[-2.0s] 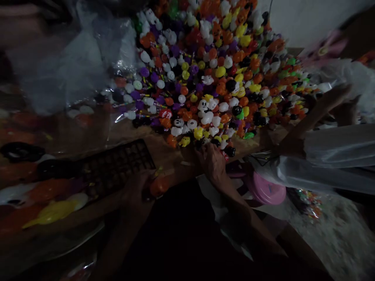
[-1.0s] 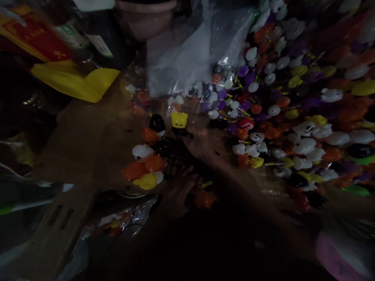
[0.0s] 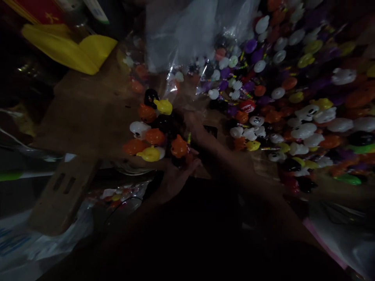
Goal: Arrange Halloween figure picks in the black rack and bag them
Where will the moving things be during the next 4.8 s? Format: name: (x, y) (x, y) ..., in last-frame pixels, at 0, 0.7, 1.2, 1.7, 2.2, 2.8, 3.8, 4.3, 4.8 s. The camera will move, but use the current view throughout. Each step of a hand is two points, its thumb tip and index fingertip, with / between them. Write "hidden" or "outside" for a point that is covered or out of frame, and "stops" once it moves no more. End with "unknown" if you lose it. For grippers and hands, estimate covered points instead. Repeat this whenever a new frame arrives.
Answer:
orange figure pick: (179, 147) (202, 148) (184, 147) hidden hidden (168, 151) (170, 148) (167, 147) (167, 146)
orange pumpkin pick: hidden (215, 190) (177, 194) (159, 184) (182, 152) (232, 131) (207, 146) (185, 142) (189, 139)
left hand: (199, 158)/(195, 155) (216, 176)/(210, 164) (181, 191)/(178, 180) (162, 179)/(165, 160) (169, 164)/(164, 136) (173, 153)/(173, 147) (169, 146)/(162, 136) (165, 148)/(162, 141) (169, 138)/(160, 144)
right hand: (173, 122)/(170, 118) (213, 159)/(207, 161) (194, 145)/(192, 145) (166, 153)/(163, 149) (173, 155)/(176, 160) (212, 141)/(211, 128) (208, 159)/(205, 152) (175, 152)/(175, 150) (177, 151)/(177, 147)

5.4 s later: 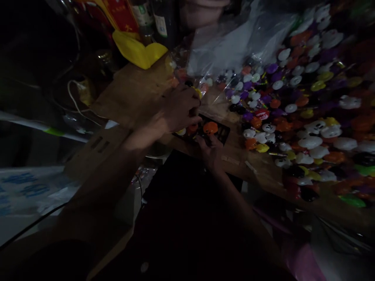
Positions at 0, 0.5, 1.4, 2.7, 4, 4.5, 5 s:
orange pumpkin pick: (210, 128) (203, 126) (194, 131) (197, 127) stops
yellow figure pick: (262, 148) (262, 148) (262, 148) (228, 144) (201, 124) (195, 123) (192, 129)
left hand: (198, 119)/(192, 116) (198, 122)/(192, 119) (198, 134)/(196, 127) (193, 131)/(192, 126) (190, 133)/(191, 126) (199, 136)/(217, 114) unknown
right hand: (196, 135)/(197, 134) (194, 138)/(195, 139) (187, 143)/(189, 141) (247, 152)/(240, 145) (193, 129)/(192, 131) (193, 129)/(191, 126) (191, 137)/(188, 132)

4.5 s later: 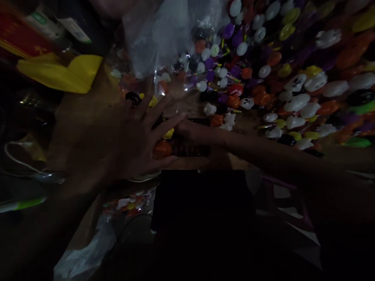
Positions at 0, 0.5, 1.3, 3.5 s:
right hand: (170, 139)/(166, 137) (171, 149)/(167, 143) (236, 108)/(230, 107) (294, 138)/(343, 125)

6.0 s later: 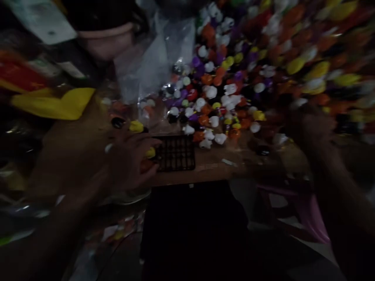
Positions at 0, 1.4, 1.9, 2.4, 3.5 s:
orange pumpkin pick: hidden (151, 138) (146, 135) (141, 140) (141, 140)
left hand: (156, 160)/(159, 146) (153, 160)/(151, 118) (90, 125)/(85, 96) (89, 171)/(78, 152) (149, 165)/(154, 147)
right hand: (285, 114)/(283, 113) (152, 146)/(150, 145) (158, 146)/(155, 143) (159, 147)/(155, 144) (218, 117)/(221, 114)

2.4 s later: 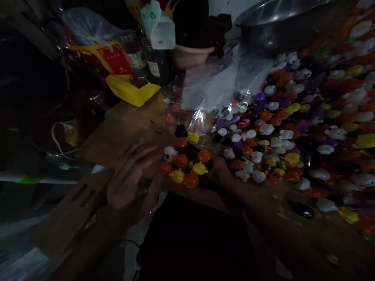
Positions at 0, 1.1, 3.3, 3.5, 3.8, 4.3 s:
yellow figure pick: hidden hidden (291, 167) (309, 148) (216, 163) (206, 157)
left hand: (157, 172)/(163, 155) (192, 180)/(204, 166) unknown
right hand: (199, 163)/(196, 159) (264, 158)/(266, 155) (308, 168)/(293, 164) (291, 155)/(291, 145) (235, 169)/(229, 162) (230, 167)/(230, 169)

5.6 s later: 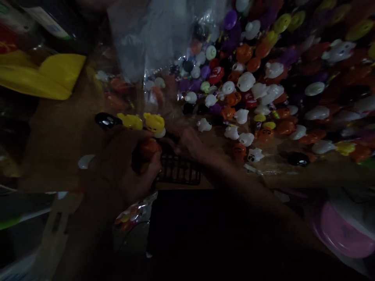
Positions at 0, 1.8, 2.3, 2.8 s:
yellow figure pick: (154, 122) hidden (162, 131) (162, 131)
white ghost pick: (273, 94) (273, 94) (272, 97) (226, 133)

